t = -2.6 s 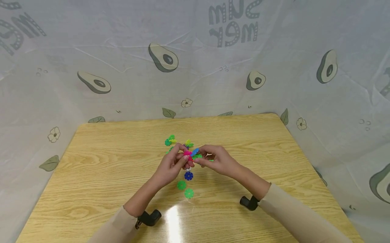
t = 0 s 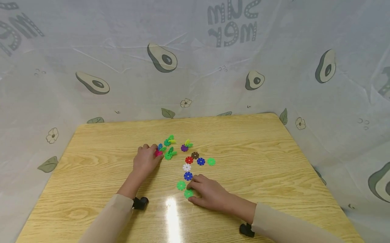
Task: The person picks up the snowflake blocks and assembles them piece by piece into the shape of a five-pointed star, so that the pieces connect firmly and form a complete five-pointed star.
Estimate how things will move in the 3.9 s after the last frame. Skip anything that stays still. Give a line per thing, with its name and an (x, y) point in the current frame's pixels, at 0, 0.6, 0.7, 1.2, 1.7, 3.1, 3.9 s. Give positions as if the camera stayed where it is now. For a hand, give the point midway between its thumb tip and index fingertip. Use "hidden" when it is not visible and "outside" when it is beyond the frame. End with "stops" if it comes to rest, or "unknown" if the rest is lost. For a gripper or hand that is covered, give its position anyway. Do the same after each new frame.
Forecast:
green snowflake block: (189, 194) (196, 181) (198, 176) (202, 161) (201, 159) (194, 160) (185, 154)
green snowflake block: (181, 186) (181, 186) (181, 186) (182, 184) (181, 180) (187, 160) (180, 156)
left hand: (164, 152) (167, 157) (174, 164) (187, 184) (187, 178) (191, 159) (182, 155)
right hand: (192, 195) (200, 182) (201, 177) (205, 162) (203, 160) (196, 162) (196, 164)

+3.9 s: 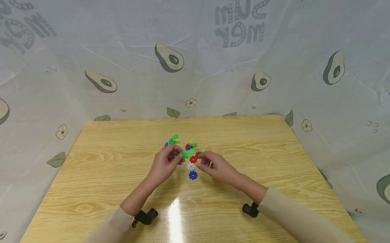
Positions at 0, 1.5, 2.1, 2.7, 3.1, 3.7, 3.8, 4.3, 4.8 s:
dark blue snowflake block: (193, 175) (202, 158) (201, 157) (199, 155) (194, 150) stops
green snowflake block: (215, 161) (215, 161) (215, 161) (215, 161) (215, 161) (216, 161) (216, 161) (216, 159) (206, 155)
right hand: (200, 163) (203, 159) (202, 158) (200, 159) (213, 146) (219, 161) (219, 162) (218, 161) (208, 156)

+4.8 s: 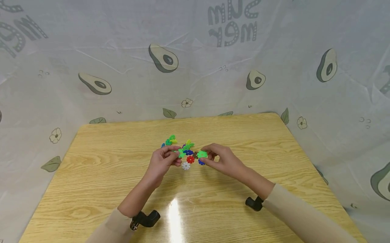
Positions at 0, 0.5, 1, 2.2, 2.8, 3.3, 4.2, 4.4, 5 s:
green snowflake block: (186, 147) (187, 148) (188, 149) (187, 151) (186, 144) (182, 144) (173, 142) (170, 142) (168, 143)
green snowflake block: (182, 153) (183, 154) (184, 155) (183, 156) (180, 148) (175, 147) (167, 145) (164, 145) (162, 146)
dark blue snowflake block: (189, 153) (190, 154) (190, 154) (190, 155) (187, 148) (183, 148) (174, 147) (170, 148) (169, 149)
green snowflake block: (202, 155) (200, 154) (198, 154) (197, 155) (195, 150) (191, 151) (181, 151) (178, 151) (175, 151)
right hand: (204, 156) (201, 157) (200, 156) (199, 158) (198, 153) (194, 154) (198, 148) (193, 146) (187, 143)

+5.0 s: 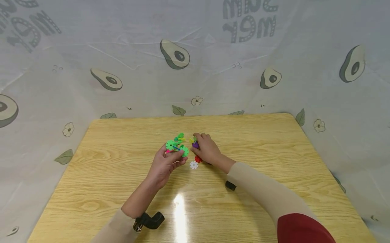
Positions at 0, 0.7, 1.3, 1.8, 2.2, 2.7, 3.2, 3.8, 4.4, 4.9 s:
green snowflake block: (184, 151) (187, 150) (189, 148) (190, 147) (189, 145) (189, 146) (187, 148) stops
purple, yellow and green snowflake block cluster: (194, 143) (201, 145) (200, 158) (200, 156) (199, 152) (199, 152) (197, 154) stops
right hand: (196, 142) (202, 143) (200, 157) (199, 155) (199, 150) stops

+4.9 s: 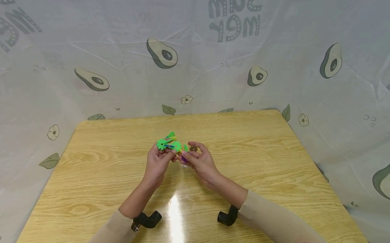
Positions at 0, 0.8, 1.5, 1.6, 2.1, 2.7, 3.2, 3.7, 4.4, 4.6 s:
green snowflake block: (166, 141) (165, 141) (165, 139) (165, 139) (167, 136) (168, 131) (163, 131) (157, 129) stops
green snowflake block: (161, 144) (159, 144) (159, 141) (159, 142) (162, 138) (161, 133) (155, 132) (149, 131) stops
dark blue snowflake block: (169, 146) (166, 144) (166, 144) (166, 144) (168, 141) (168, 137) (161, 136) (155, 136) stops
green snowflake block: (176, 146) (174, 142) (174, 142) (174, 143) (174, 141) (174, 140) (168, 140) (162, 139) stops
purple, yellow and green snowflake block cluster: (185, 153) (184, 148) (182, 153) (182, 153) (182, 151) (181, 150) (175, 150) (168, 150) stops
right hand: (190, 148) (186, 143) (186, 153) (186, 154) (186, 151) (184, 151) (180, 151) (192, 154) stops

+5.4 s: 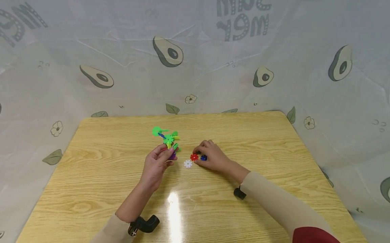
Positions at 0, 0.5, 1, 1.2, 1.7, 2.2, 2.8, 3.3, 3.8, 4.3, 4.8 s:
green snowflake block: (165, 130) (165, 131) (169, 132) (170, 132) (171, 134) (170, 133) (150, 130) (147, 132) (149, 131) (153, 130) (160, 129)
green snowflake block: (157, 131) (158, 131) (162, 132) (163, 132) (164, 132) (163, 133) (143, 131) (140, 132) (142, 131) (145, 130) (154, 127)
dark blue snowflake block: (162, 136) (162, 135) (166, 136) (167, 137) (169, 138) (168, 138) (148, 135) (145, 136) (147, 135) (150, 135) (159, 134)
green snowflake block: (168, 140) (168, 140) (172, 141) (174, 142) (175, 143) (174, 144) (154, 139) (151, 140) (153, 140) (156, 139) (164, 139)
purple, yellow and green snowflake block cluster: (172, 151) (173, 152) (176, 153) (178, 153) (178, 155) (176, 155) (158, 150) (155, 151) (157, 151) (160, 151) (167, 151)
red snowflake block: (194, 157) (195, 158) (190, 144) (188, 146) (187, 148) (185, 149) (164, 142) (161, 143) (163, 141) (166, 142) (174, 144)
green snowflake block cluster: (178, 150) (178, 150) (178, 150) (178, 150) (178, 150) (178, 150) (178, 150) (178, 150) (173, 148) (179, 145) (188, 144)
left hand: (176, 148) (177, 148) (179, 150) (180, 151) (180, 152) (178, 152) (160, 148) (157, 149) (159, 148) (163, 148) (170, 147)
right hand: (197, 157) (199, 158) (193, 146) (192, 147) (188, 148) (186, 149) (186, 148) (178, 147) (175, 145) (182, 144) (190, 145)

